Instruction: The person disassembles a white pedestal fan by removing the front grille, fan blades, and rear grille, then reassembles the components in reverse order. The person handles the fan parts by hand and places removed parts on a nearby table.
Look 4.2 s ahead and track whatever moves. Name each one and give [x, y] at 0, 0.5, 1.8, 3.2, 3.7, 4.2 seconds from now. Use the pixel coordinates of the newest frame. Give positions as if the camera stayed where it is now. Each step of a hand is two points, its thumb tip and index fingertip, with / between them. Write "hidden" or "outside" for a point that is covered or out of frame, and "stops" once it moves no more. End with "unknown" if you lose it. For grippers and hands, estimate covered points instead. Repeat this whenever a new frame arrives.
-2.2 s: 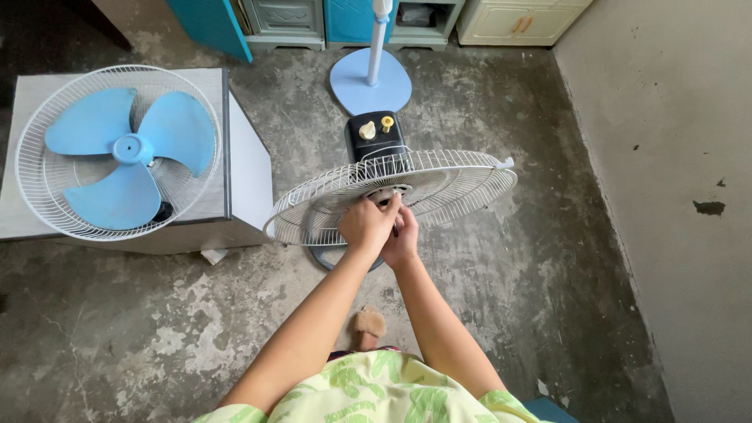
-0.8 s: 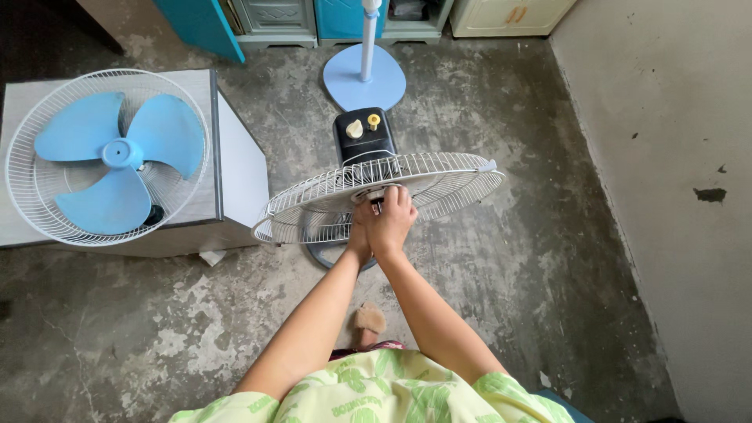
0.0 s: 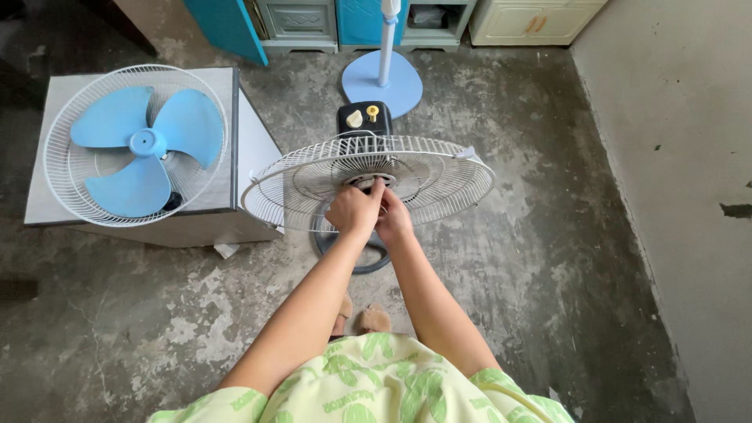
left hand: [380, 182]/[355, 201] [364, 197]/[371, 193] [364, 188]/[368, 207] [353, 191]/[369, 195] [355, 193]/[360, 199] [383, 190]/[351, 194]
right hand: [384, 189]/[373, 190] [365, 197]/[382, 194] [372, 188]/[391, 186] [368, 203]/[388, 193] [372, 202]/[391, 196] [372, 196]/[363, 197]

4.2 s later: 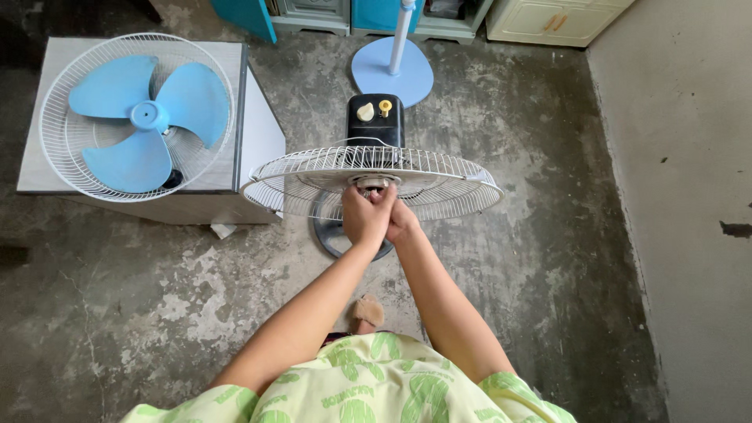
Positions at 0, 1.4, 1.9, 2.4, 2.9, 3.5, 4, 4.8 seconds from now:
left hand: [394, 186]/[361, 188] [383, 186]/[380, 210] [383, 188]/[369, 189] [397, 184]/[368, 184] [351, 199]/[358, 201] [375, 182]/[378, 191] [366, 191]/[373, 189] [359, 181]/[371, 188]
right hand: [380, 190]/[371, 191] [385, 199]/[398, 194] [382, 194]/[389, 193] [384, 195]/[384, 188] [378, 193]/[388, 188] [381, 194]/[394, 190] [388, 199]/[392, 193] [394, 207]/[397, 186]

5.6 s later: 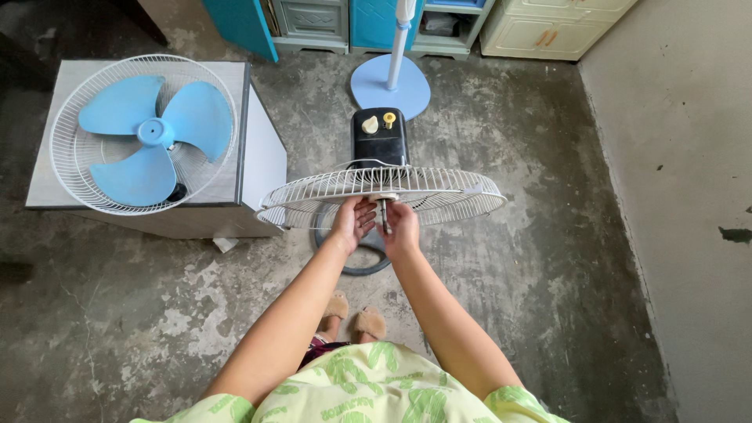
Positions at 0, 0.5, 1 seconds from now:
right hand: [398, 207]/[393, 204] [396, 190]/[386, 195] [379, 204]/[400, 195]

